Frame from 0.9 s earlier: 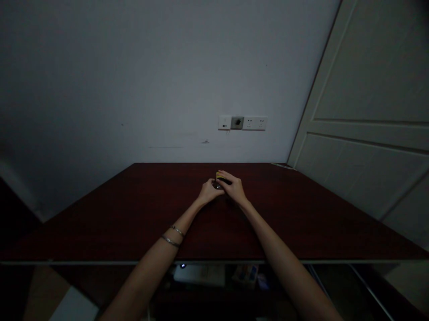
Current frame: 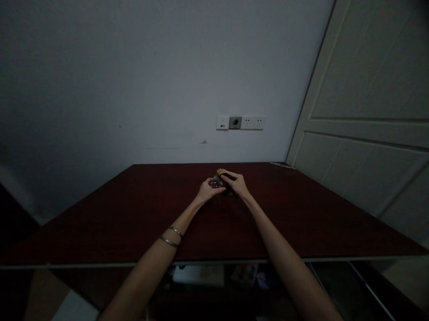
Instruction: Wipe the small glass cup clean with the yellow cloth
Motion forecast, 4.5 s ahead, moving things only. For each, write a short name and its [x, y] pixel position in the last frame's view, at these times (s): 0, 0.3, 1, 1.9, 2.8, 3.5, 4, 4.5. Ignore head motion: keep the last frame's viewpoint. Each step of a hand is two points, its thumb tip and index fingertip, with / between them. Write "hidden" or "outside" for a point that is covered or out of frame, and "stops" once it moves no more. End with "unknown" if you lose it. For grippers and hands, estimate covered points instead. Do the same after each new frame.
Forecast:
yellow and dark grey cloth: [227, 181] [227, 181] [228, 181] [225, 179] [233, 189] [229, 198] [233, 200] [237, 201]
left hand: [224, 189]/[218, 181] [226, 191]/[218, 178] [228, 197]/[220, 179] [226, 192]/[217, 178] [220, 183]/[213, 177] [220, 183]/[217, 181] [220, 185]/[221, 184] [222, 198]/[218, 174]
right hand: [223, 177]/[220, 171] [224, 176]/[220, 171] [223, 175]/[221, 174] [221, 176]/[218, 173] [232, 170]/[231, 170] [217, 195]/[218, 172] [220, 192]/[220, 175] [220, 183]/[219, 181]

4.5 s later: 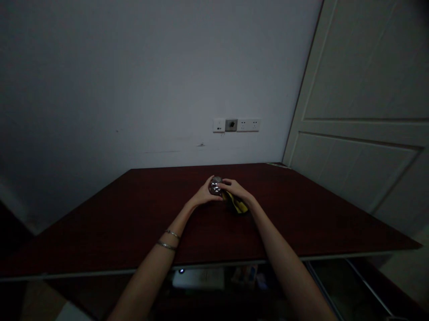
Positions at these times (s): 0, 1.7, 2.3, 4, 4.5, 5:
yellow and dark grey cloth: [235, 202] [221, 179] [224, 179] [218, 185] [224, 182] [218, 184]
right hand: [218, 185]/[217, 184] [216, 181]/[216, 172] [218, 179]/[217, 174] [211, 190]/[206, 183] [222, 175]/[219, 173] [214, 185]/[210, 179]

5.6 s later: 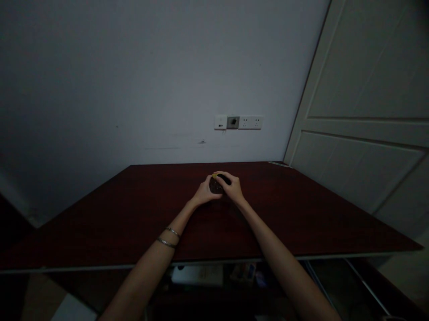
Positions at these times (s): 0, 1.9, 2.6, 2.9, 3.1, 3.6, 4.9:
yellow and dark grey cloth: [223, 179] [219, 183] [222, 181] [226, 182] [228, 186] [233, 199] [234, 203]
left hand: [222, 195]/[217, 176] [217, 188]/[217, 181] [219, 186]/[217, 177] [222, 192]/[219, 180] [223, 191]/[219, 181] [219, 184]/[218, 184] [217, 195]/[215, 173]
right hand: [219, 178]/[215, 174] [212, 187]/[207, 182] [218, 180]/[214, 175] [223, 174]/[221, 171] [233, 170]/[230, 169] [221, 192]/[219, 170] [217, 184]/[215, 177]

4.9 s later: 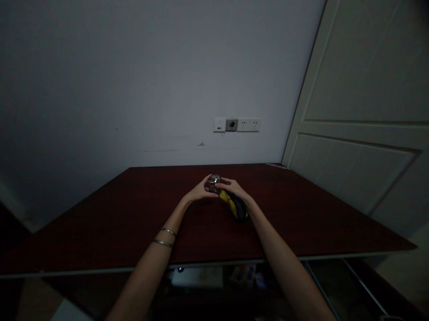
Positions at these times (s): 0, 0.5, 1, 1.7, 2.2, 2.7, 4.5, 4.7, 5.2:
yellow and dark grey cloth: [234, 205] [234, 207] [230, 190] [220, 180] [219, 181] [218, 183] [221, 182] [216, 186] [221, 180]
right hand: [217, 186]/[215, 179] [216, 190]/[215, 179] [231, 170]/[236, 167] [216, 180]/[216, 173] [214, 183]/[213, 177] [214, 185]/[211, 179] [216, 183]/[214, 176] [212, 189]/[208, 182] [217, 180]/[214, 174]

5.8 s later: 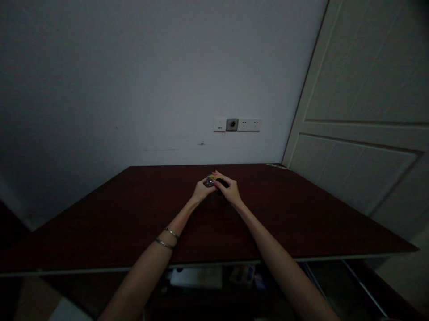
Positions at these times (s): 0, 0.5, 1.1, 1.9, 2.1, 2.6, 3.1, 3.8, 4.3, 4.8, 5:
yellow and dark grey cloth: [220, 181] [225, 182] [224, 181] [221, 183] [223, 182] [222, 182] [230, 204] [229, 206] [230, 203] [229, 208] [229, 208]
left hand: [218, 186]/[216, 179] [221, 196]/[217, 177] [221, 193]/[216, 178] [217, 188]/[215, 179] [220, 193]/[218, 181] [219, 191]/[216, 183] [215, 186]/[214, 185] [213, 186]/[214, 188] [213, 194]/[209, 174] [217, 194]/[218, 181] [217, 195]/[218, 182]
right hand: [216, 181]/[213, 177] [221, 177]/[218, 174] [221, 176]/[219, 173] [215, 183]/[212, 180] [217, 180]/[214, 176] [217, 180]/[215, 178] [216, 193]/[217, 173] [211, 198]/[213, 177] [217, 179]/[217, 175] [213, 184]/[212, 181] [213, 184]/[214, 181]

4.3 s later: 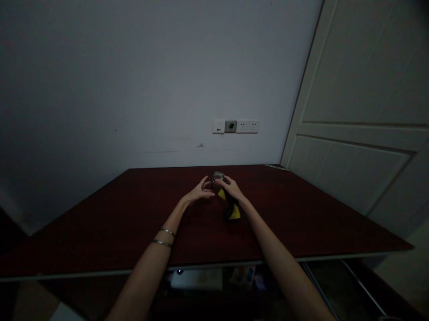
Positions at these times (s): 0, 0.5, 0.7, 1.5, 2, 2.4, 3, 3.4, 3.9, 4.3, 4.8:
yellow and dark grey cloth: [230, 204] [228, 209] [229, 209] [236, 202] [228, 193] [220, 181] [222, 179] [221, 181] [217, 182] [226, 182] [220, 185]
left hand: [213, 195]/[209, 176] [216, 196]/[217, 182] [217, 196]/[218, 184] [217, 194]/[215, 183] [221, 200]/[220, 185] [218, 191]/[214, 180] [219, 193]/[216, 181] [219, 195]/[216, 179] [218, 192]/[217, 181] [224, 197]/[220, 179] [217, 192]/[217, 184]
right hand: [217, 180]/[216, 177] [213, 185]/[212, 182] [213, 185]/[213, 182] [226, 178]/[227, 176] [222, 176]/[227, 173] [216, 183]/[218, 174] [219, 180]/[219, 172] [218, 181]/[216, 174] [215, 185]/[211, 177] [222, 177]/[218, 174] [213, 190]/[207, 184]

